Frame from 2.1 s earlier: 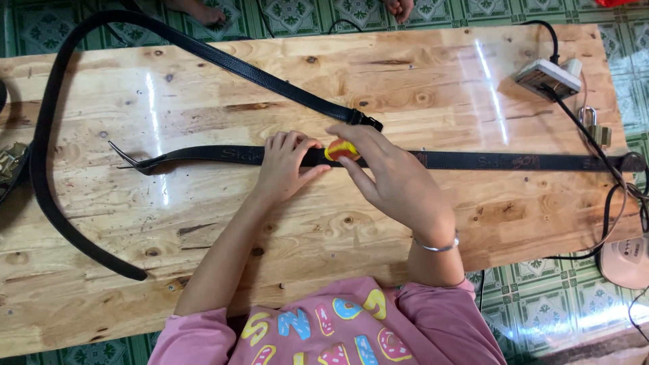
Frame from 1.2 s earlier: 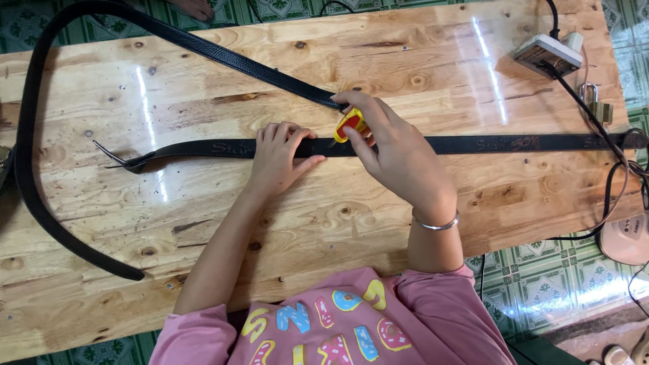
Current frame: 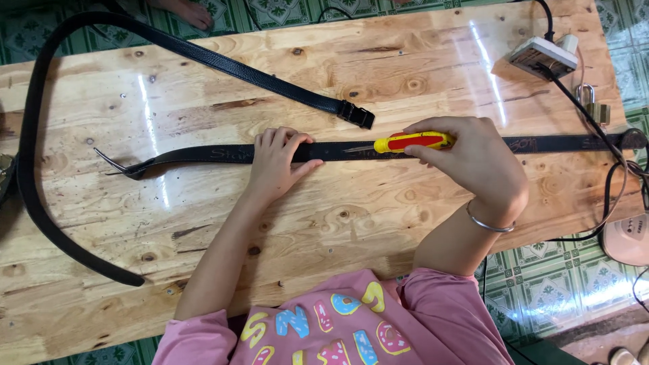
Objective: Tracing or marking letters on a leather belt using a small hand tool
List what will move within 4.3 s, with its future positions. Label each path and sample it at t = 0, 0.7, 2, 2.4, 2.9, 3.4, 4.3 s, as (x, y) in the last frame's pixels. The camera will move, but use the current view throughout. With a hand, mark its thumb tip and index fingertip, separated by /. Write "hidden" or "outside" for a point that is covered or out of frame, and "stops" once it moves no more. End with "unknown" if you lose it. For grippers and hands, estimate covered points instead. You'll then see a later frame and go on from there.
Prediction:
yellow and red screwdriver: (403, 143) (349, 137) (303, 146) (305, 146) (364, 142) (380, 142) (342, 138)
right hand: (412, 148)/(405, 129) (348, 148)/(345, 125) (291, 163)/(289, 129) (289, 161)/(287, 127) (365, 151)/(355, 135) (382, 150)/(372, 133) (335, 147)/(333, 122)

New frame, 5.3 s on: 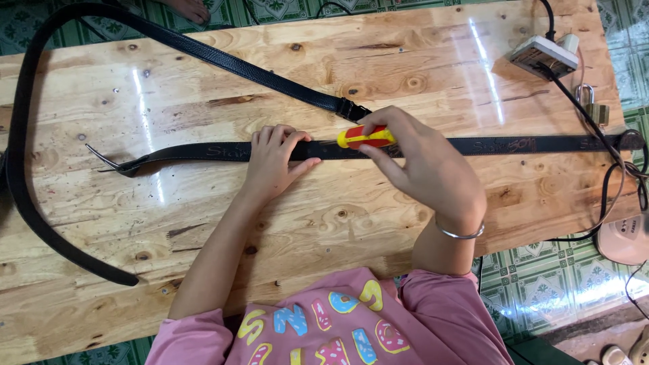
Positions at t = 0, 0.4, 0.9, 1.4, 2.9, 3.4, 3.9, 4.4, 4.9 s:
yellow and red screwdriver: (360, 138) (340, 143) (349, 145) (361, 142) (396, 145) (362, 138) (339, 147) (334, 122) (329, 119)
right hand: (364, 149)/(366, 129) (340, 153)/(339, 137) (355, 158)/(353, 133) (363, 156)/(359, 131) (401, 158)/(393, 128) (359, 153)/(358, 118) (337, 158)/(333, 127) (327, 131)/(329, 92) (320, 125)/(334, 90)

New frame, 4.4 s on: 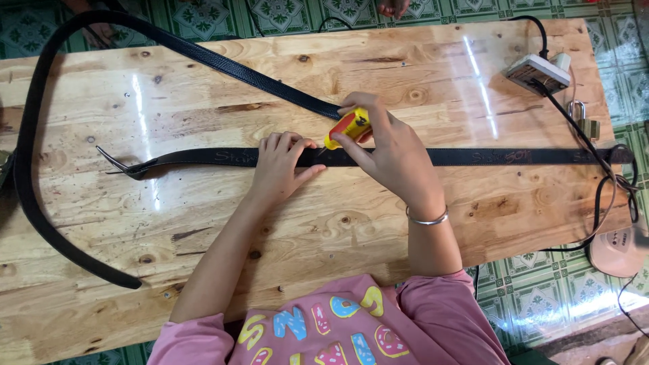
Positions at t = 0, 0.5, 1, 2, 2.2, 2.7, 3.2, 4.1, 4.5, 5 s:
yellow and red screwdriver: (346, 130) (341, 127) (380, 142) (358, 139) (350, 136) (372, 147) (381, 148) (374, 128) (387, 134) (498, 143)
right hand: (338, 139)/(342, 102) (332, 132)/(346, 100) (377, 155)/(388, 128) (359, 147)/(356, 119) (350, 143)/(344, 99) (363, 152)/(372, 137) (369, 151)/(381, 138) (375, 132)/(372, 92) (379, 129)/(392, 118) (497, 148)/(515, 124)

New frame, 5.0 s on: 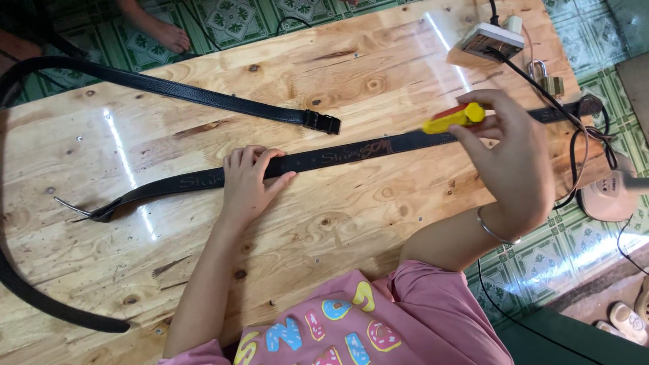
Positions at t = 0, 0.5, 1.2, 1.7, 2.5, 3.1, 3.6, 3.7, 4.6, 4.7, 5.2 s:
yellow and red screwdriver: (449, 121) (464, 119) (468, 142) (469, 125) (452, 136) (448, 120) (468, 133) (484, 132) (484, 128) (485, 117) (478, 108)
right hand: (450, 126)/(462, 99) (475, 124)/(479, 96) (485, 154)/(485, 131) (484, 128)/(495, 103) (459, 139)/(470, 122) (453, 112)/(468, 93) (479, 116)/(505, 124) (494, 127)/(517, 124) (499, 123)/(521, 107) (500, 108)/(512, 93) (491, 85)/(506, 86)

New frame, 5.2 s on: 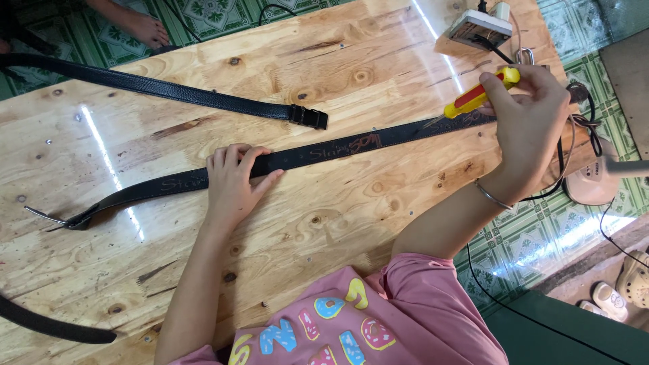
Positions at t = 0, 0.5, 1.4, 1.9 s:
right hand: (484, 74)/(500, 74) (474, 77)/(489, 72) (491, 74)/(519, 58) (493, 76)/(511, 68)

